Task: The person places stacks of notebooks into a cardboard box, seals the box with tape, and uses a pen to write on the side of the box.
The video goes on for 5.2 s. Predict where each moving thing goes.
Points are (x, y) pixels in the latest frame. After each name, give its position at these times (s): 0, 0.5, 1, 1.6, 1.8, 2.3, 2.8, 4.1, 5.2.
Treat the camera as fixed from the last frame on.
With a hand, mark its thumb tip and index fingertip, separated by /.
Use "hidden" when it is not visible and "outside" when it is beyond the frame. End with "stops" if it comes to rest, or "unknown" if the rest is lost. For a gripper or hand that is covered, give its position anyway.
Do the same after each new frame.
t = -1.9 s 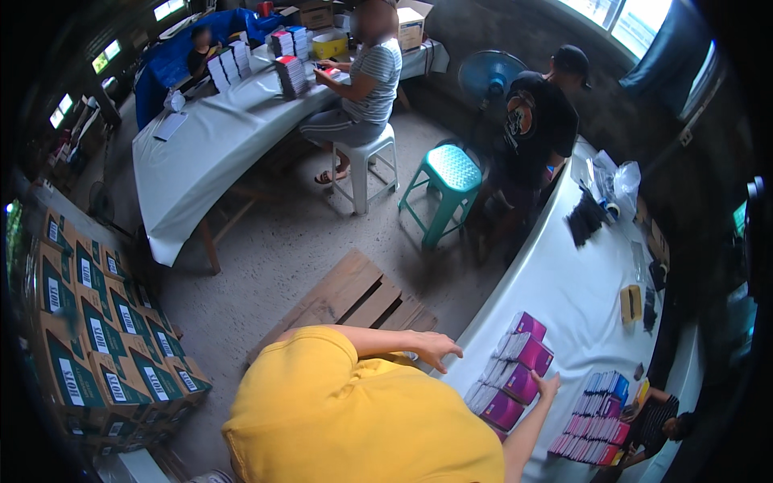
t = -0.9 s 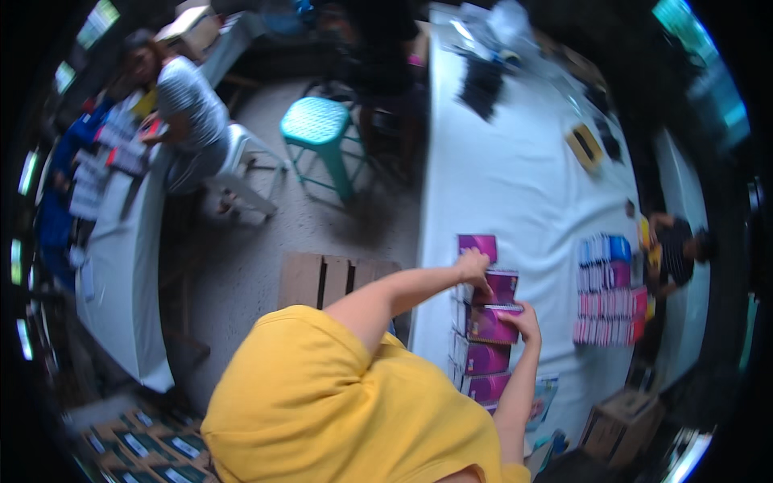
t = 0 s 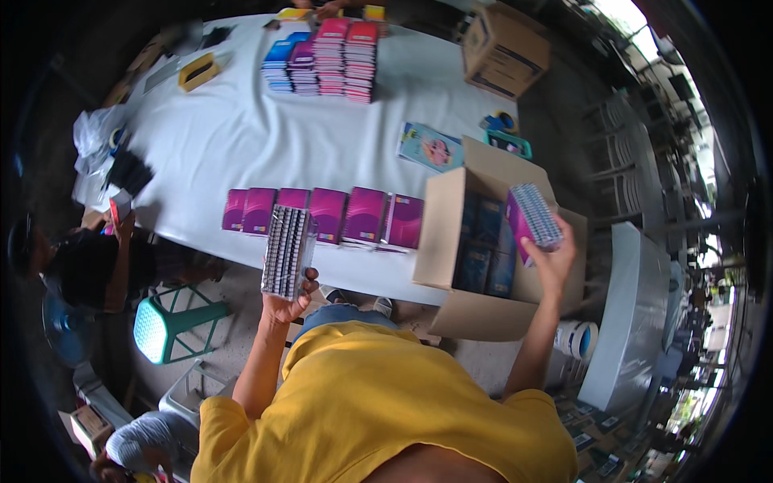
wrapped notebook pack: (533, 221) (526, 230) (514, 228) (522, 233) stops
wrapped notebook pack: (287, 251) (403, 290) (433, 294) (516, 288) (518, 265) (470, 270) (477, 267) (477, 267) hidden
wrapped notebook pack: (365, 215) (365, 215) (365, 215) (365, 215) (365, 215) (365, 215) (362, 207) (390, 229) (485, 267)
wrapped notebook pack: (326, 214) (326, 214) (326, 214) (326, 214) (326, 214) (326, 214) (319, 205) (285, 234) (393, 322)
left hand: (275, 261)/(306, 256) (375, 290)/(406, 292) (405, 280)/(439, 288) (470, 289)/(466, 271) (429, 275)/(420, 252) (335, 292)/(323, 280) (334, 216)/(312, 203) (253, 211)/(285, 212) (357, 319)/(373, 303)
right hand: (527, 238)/(551, 213) (512, 248)/(517, 225) (508, 245)/(520, 222) (516, 294)/(520, 254) (508, 264)/(509, 232) (452, 268)/(466, 239) (357, 224)/(379, 210) (435, 235)/(396, 213) (492, 260)/(486, 261)

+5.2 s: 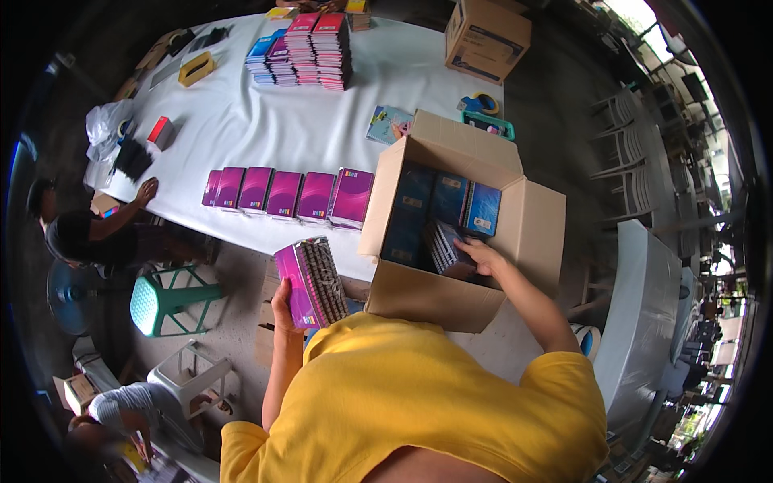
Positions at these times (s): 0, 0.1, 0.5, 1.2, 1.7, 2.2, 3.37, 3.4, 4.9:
wrapped notebook pack: (312, 283) (312, 281) (341, 243) (437, 231) (479, 255) (492, 249) hidden hidden (474, 257)
wrapped notebook pack: (230, 188) (230, 188) (230, 188) (230, 188) (230, 188) (230, 188) (229, 192) (229, 185) (486, 206)
wrapped notebook pack: (211, 188) (211, 188) (211, 188) (211, 188) (211, 188) (211, 188) (197, 186) (194, 187) (416, 232)
left hand: (281, 277)/(302, 265) (284, 274)/(304, 263) (320, 237)/(336, 230) (428, 219)/(440, 210) (322, 228)/(329, 218) (237, 271)/(243, 266) (207, 196)/(192, 192) (201, 194)/(191, 190) (394, 218)/(390, 185)
right hand: (456, 239)/(452, 241) (455, 242)/(455, 237) (428, 238)/(438, 210) (447, 251)/(474, 196) (477, 274)/(493, 238) (484, 272)/(497, 242) (235, 180)/(224, 175) (236, 178)/(227, 171) (417, 245)/(432, 207)

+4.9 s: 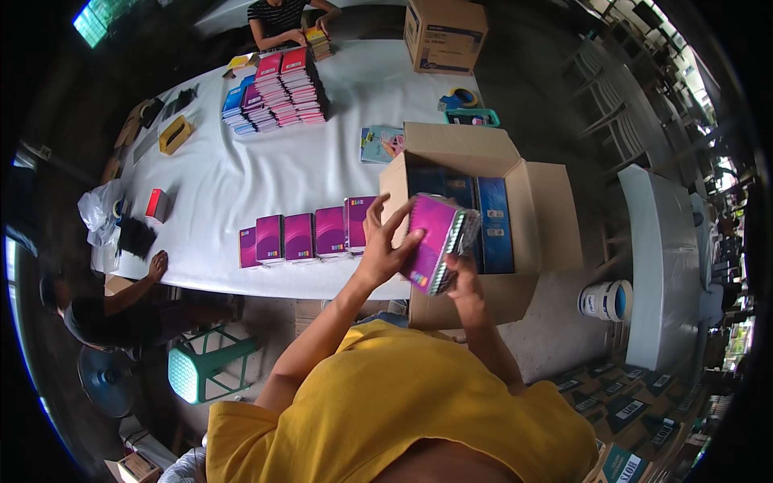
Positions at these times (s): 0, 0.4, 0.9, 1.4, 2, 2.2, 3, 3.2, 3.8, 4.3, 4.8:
wrapped notebook pack: (437, 243) (472, 190) (460, 185) stops
wrapped notebook pack: (269, 238) (269, 238) (269, 238) (271, 234) (253, 227) (300, 214) (513, 180) (501, 191) stops
wrapped notebook pack: (248, 248) (248, 248) (248, 248) (260, 249) (230, 257) (229, 252) (328, 273) (335, 281) (477, 236) (467, 240) (461, 248)
left hand: (414, 236)/(401, 206) (363, 252)/(351, 231) (263, 269)/(248, 264) (262, 260)/(242, 258) (218, 260)/(231, 255) (216, 263)/(234, 251) (316, 264)/(354, 255) (324, 271)/(360, 256) (350, 233)/(319, 205) (260, 269)/(249, 262) (283, 246)/(268, 254)
right hand: (443, 255)/(445, 215) (453, 208)/(482, 176) (436, 190)/(450, 174) (275, 258)/(257, 241) (269, 231)/(264, 214) (312, 210)/(307, 197) (492, 194)/(524, 167) (477, 189)/(504, 173) (485, 230)/(483, 218) (424, 226)/(442, 200) (285, 269)/(292, 248)

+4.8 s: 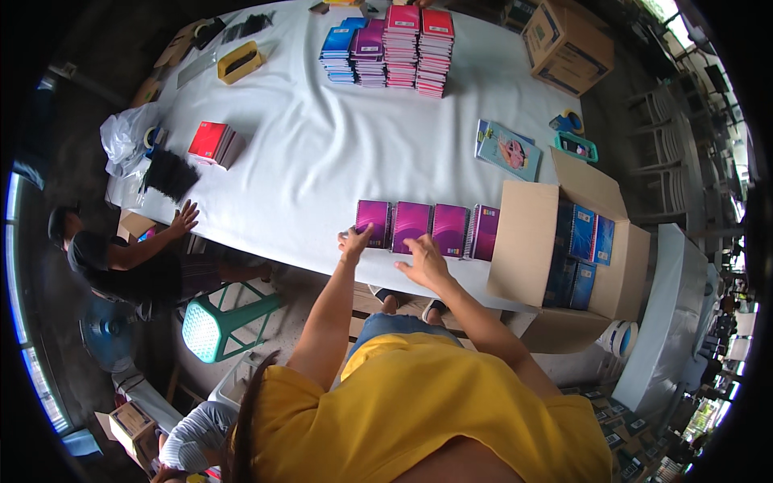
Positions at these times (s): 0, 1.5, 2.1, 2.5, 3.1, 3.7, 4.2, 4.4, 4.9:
wrapped notebook pack: (412, 227) (593, 293) (610, 303) (605, 288) (598, 271) (597, 289) stops
wrapped notebook pack: (372, 223) (504, 283) (579, 289) (593, 299) (567, 278) (574, 284) stops
wrapped notebook pack: (449, 229) (449, 229) (449, 229) (449, 229) (449, 227) (448, 225) (448, 226) (470, 243) (585, 222)
wrapped notebook pack: hidden (419, 237) (419, 237) (419, 237) (419, 237) (402, 227) (368, 239) (415, 215) (527, 246)
left hand: (373, 226)/(346, 227) (491, 294)/(510, 265) (566, 308)/(561, 269) (581, 301)/(583, 265) (501, 229)/(498, 204) (406, 240)/(382, 238) (350, 252)/(380, 238) (388, 239)/(436, 215) (527, 271)/(525, 242)
right hand: (396, 266)/(405, 242) (581, 296)/(599, 265) (564, 309)/(598, 271) (582, 314)/(629, 284) (582, 282)/(603, 261) (421, 243)/(443, 217) (468, 235)/(471, 211) (500, 259)/(507, 223) (563, 229)/(598, 210)

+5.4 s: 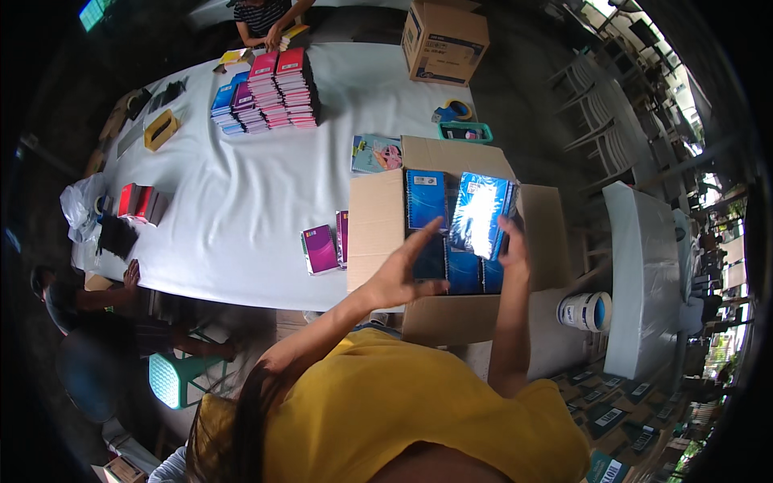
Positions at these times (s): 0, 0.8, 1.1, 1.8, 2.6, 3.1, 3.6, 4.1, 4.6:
wrapped notebook pack: (482, 215) (474, 205) (465, 200) stops
wrapped notebook pack: (343, 238) (343, 238) (343, 238) (329, 236) (440, 267) (427, 258) stops
wrapped notebook pack: (320, 249) (320, 249) (316, 241) (238, 239) (314, 260) (438, 278) (472, 257) stops
wrapped notebook pack: hidden hidden hidden hidden hidden (340, 248) (340, 248) (350, 242) (318, 257)
left hand: (441, 287)/(435, 219) (311, 260)/(298, 258) (331, 253)/(312, 256) (241, 250)/(272, 239) (294, 261)/(339, 250) (387, 286)/(417, 255) (319, 248)/(314, 242) (358, 240)/(335, 228) (313, 256)/(304, 258)
right hand: (488, 214)/(484, 200) (475, 202)/(495, 194) (307, 263)/(319, 241) (326, 246)/(337, 206) (422, 267)/(452, 228) (430, 293)/(467, 237) (448, 263)/(480, 234) (357, 294)/(367, 288) (321, 254)/(327, 252)

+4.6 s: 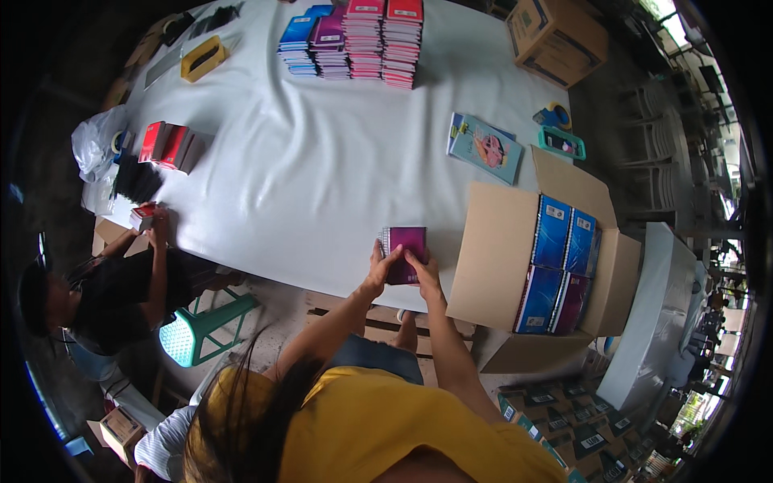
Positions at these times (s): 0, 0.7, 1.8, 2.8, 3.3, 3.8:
wrapped notebook pack: (406, 254) (518, 293) (606, 263) stops
wrapped notebook pack: hidden (409, 282) (455, 327) (553, 407) (599, 327) (593, 324)
left hand: (398, 249)/(378, 241) (392, 275)/(416, 266) (442, 331)/(458, 312) (535, 405)/(550, 360) (555, 389)/(554, 357) (465, 370)/(453, 359)
right hand: (410, 251)/(412, 245) (521, 319)/(541, 275) (567, 309)/(597, 291) (527, 424)/(590, 392) (605, 333)/(627, 314) (601, 341)/(619, 327)

